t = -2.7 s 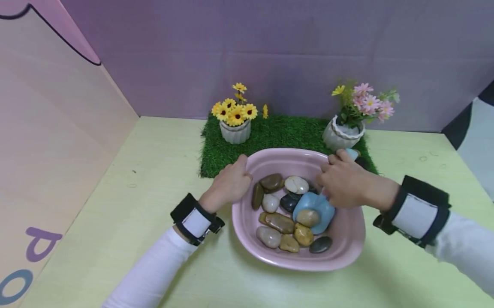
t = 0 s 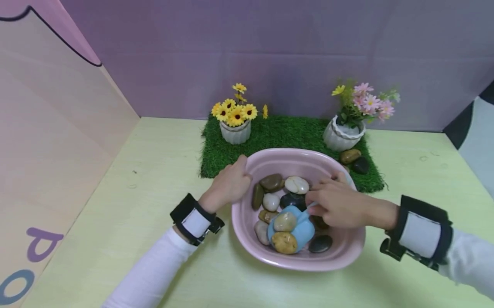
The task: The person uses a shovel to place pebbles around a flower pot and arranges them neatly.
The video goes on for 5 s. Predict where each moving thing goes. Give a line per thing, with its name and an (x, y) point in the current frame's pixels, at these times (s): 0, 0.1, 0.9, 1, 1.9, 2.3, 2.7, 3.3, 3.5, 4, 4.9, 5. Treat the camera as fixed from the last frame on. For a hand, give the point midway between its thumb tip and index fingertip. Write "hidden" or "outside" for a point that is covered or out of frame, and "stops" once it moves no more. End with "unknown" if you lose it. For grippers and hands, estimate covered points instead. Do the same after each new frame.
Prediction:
light blue shovel: (302, 221) (302, 221) (305, 205) (307, 199) (332, 144) (345, 136) (353, 129) (360, 125) (360, 125) (349, 136) (336, 151) (334, 152)
mottled yellow pebble: (284, 242) (283, 243) (283, 220) (284, 211) (307, 149) (319, 136) (328, 127) (335, 123) (335, 123) (324, 134) (313, 150) (312, 150)
smooth beige pebble: (285, 222) (284, 221) (287, 201) (289, 193) (315, 137) (329, 126) (339, 119) (347, 116) (348, 116) (335, 129) (323, 146) (320, 147)
right hand: (307, 212) (308, 212) (317, 197) (320, 190) (347, 141) (359, 128) (368, 122) (376, 120) (374, 121) (362, 135) (351, 151) (349, 152)

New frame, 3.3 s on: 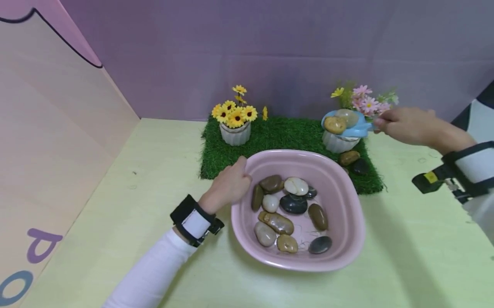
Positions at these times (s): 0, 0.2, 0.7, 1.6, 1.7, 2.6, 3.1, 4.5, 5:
light blue shovel: (359, 127) (359, 126) (348, 137) (335, 153) (334, 153) (326, 155) (324, 154) (335, 155) (348, 145)
mottled yellow pebble: (334, 125) (334, 125) (323, 136) (313, 151) (312, 151) hidden hidden hidden hidden
smooth beige pebble: (347, 118) (347, 118) (334, 130) (322, 148) (320, 148) hidden hidden hidden hidden
right hand: (375, 122) (373, 122) (361, 137) (350, 153) (348, 154) (337, 163) (334, 161) (347, 153) (365, 140)

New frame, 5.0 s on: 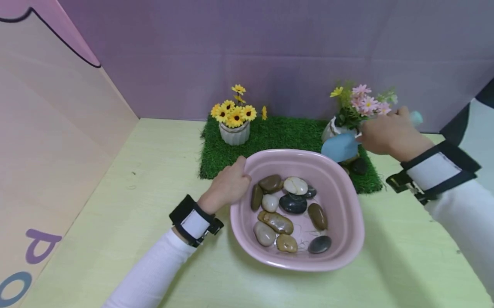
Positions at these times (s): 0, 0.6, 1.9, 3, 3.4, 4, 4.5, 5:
light blue shovel: (347, 145) (336, 121) (326, 182) (321, 197) (319, 194) (315, 192) (308, 181) (306, 186)
veined white pebble: (296, 186) (296, 186) (296, 186) (296, 186) (296, 186) (288, 190) (285, 192) (279, 202)
flat dark gray pebble: (310, 192) (310, 192) (310, 192) (310, 192) (310, 192) (300, 185) (291, 186) (287, 197)
glossy black pebble: (293, 204) (293, 204) (293, 204) (293, 204) (292, 208) (293, 212) (293, 213) (298, 219)
right hand: (364, 140) (354, 113) (337, 170) (346, 201) (342, 207) (342, 196) (335, 175) (332, 179)

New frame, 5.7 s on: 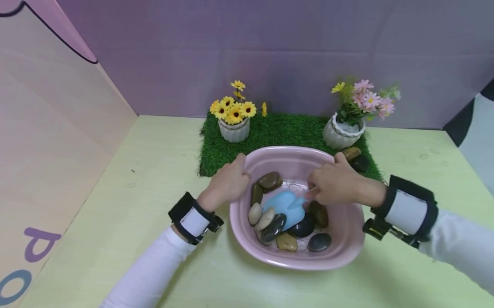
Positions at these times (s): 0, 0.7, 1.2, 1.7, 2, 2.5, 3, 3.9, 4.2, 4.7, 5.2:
light blue shovel: (292, 205) (286, 217) (286, 216) (286, 218) (286, 217) (284, 216) (291, 199) (311, 163) (317, 152) (319, 139) (325, 125)
veined white pebble: (266, 219) (260, 222) (260, 222) (261, 223) (260, 222) (257, 221) (263, 203) (280, 161) (286, 149) (288, 134) (296, 117)
flat dark gray pebble: (273, 228) (278, 235) (278, 235) (278, 236) (279, 236) (275, 235) (283, 218) (300, 180) (306, 168) (305, 151) (311, 134)
right hand: (310, 197) (299, 211) (299, 211) (297, 215) (295, 214) (294, 214) (303, 198) (325, 163) (331, 153) (334, 142) (341, 128)

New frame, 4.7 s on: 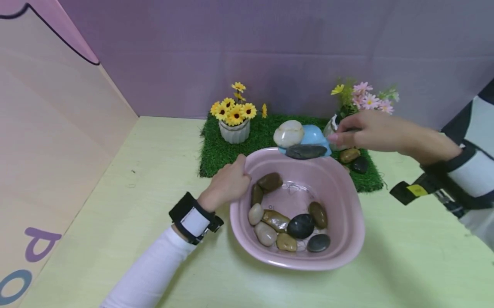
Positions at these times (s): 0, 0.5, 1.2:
light blue shovel: (319, 139) (325, 126) (327, 117)
veined white pebble: (289, 134) (297, 118) (300, 108)
flat dark gray pebble: (306, 151) (311, 135) (310, 124)
right hand: (334, 142) (340, 129) (349, 125)

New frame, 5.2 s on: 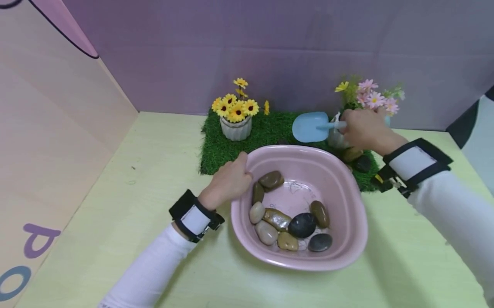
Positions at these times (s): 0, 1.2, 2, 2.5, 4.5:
light blue shovel: (321, 127) (308, 190) (292, 200) (291, 199) (291, 182)
right hand: (345, 128) (333, 194) (314, 227) (308, 222) (317, 191)

